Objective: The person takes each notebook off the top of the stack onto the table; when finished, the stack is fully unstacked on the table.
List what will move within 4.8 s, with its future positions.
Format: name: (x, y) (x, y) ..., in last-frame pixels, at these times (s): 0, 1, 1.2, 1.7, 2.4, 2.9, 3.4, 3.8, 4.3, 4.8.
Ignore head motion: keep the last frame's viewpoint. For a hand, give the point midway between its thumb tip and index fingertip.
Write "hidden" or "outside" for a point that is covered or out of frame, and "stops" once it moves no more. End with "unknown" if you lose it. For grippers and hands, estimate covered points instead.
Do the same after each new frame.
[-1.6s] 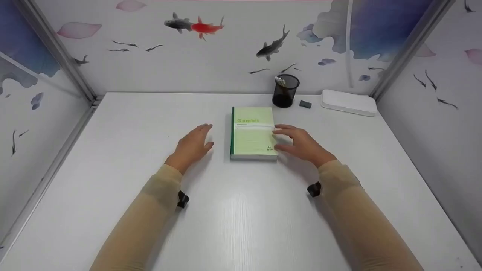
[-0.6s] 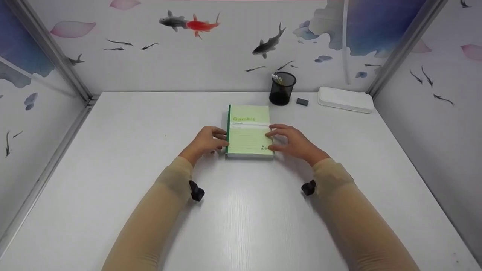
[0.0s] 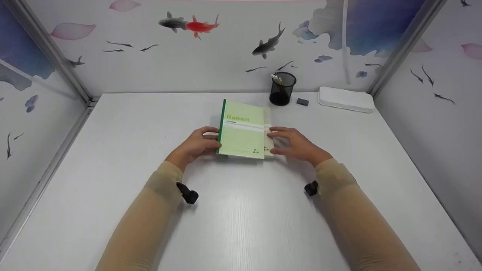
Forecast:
green notebook: (242, 129) (193, 132) stops
beige notebook with black spine: (254, 132) (254, 132) (254, 132) (254, 132) (254, 132) (254, 132) (254, 132) (250, 131) (248, 131) (235, 129)
left hand: (224, 139) (177, 142) (177, 143) (180, 150) (194, 142) (226, 141) (235, 142) (233, 142) (232, 142) (217, 140)

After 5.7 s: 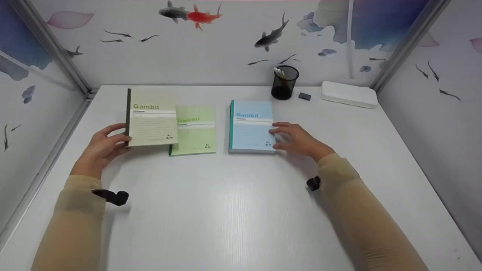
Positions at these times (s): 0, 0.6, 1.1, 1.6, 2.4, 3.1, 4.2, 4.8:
beige notebook with black spine: (152, 117) (144, 128) stops
left hand: (136, 132) (127, 140) (130, 144) (132, 144) (221, 134) (238, 142) stops
right hand: (275, 141) (275, 140) (275, 141) (275, 141) (275, 141) (275, 139) (276, 135) (283, 133)

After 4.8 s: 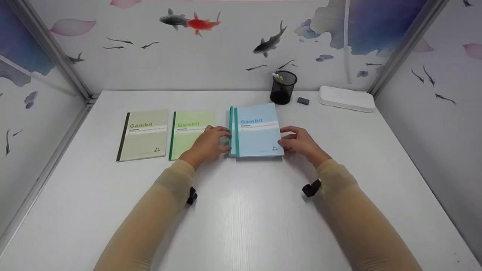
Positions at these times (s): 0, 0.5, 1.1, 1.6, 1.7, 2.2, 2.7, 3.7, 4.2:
blue notebook: (258, 131) (276, 130) (301, 130) (301, 133) stops
blue notebook: (235, 131) (235, 131) (235, 131) (235, 131) (235, 131) (235, 131) (235, 131) (247, 132) (250, 132)
right hand: (282, 137) (300, 135) (324, 135) (319, 141) (318, 143) (316, 146) (304, 144) (273, 142) (276, 141)

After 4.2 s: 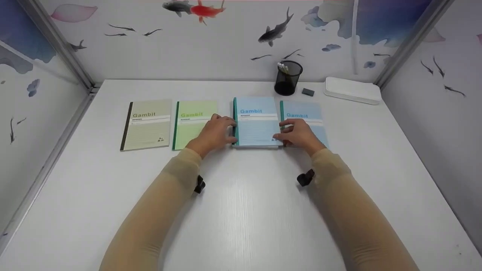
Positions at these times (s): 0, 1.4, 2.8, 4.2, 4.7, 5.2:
blue notebook: (258, 121) (308, 123) (351, 126) stops
right hand: (280, 132) (333, 132) (375, 136) (291, 127) (277, 125) (276, 127)

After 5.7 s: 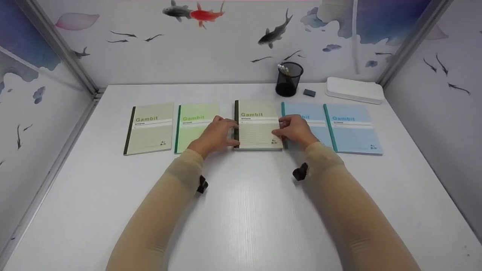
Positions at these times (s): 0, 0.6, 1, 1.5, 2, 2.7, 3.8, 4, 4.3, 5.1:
beige notebook with black spine: (259, 124) (267, 131) (270, 138) (273, 162) (265, 187) stops
right hand: (279, 128) (291, 134) (296, 140) (297, 162) (291, 183) (284, 189) (280, 141) (279, 131) (278, 127) (277, 127)

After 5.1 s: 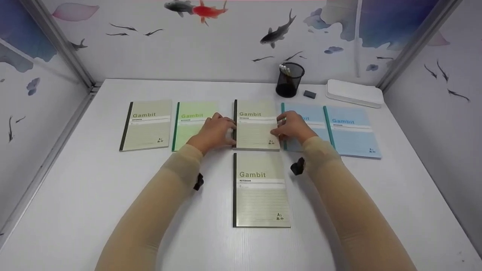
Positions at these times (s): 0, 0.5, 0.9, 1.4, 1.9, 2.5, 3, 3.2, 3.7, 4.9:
beige notebook with black spine: (256, 124) (261, 124) (276, 131) (303, 151) (316, 171) (318, 187) stops
right hand: (277, 127) (283, 125) (299, 130) (325, 151) (339, 172) (341, 188) (337, 188) (335, 187) (307, 161) (276, 127)

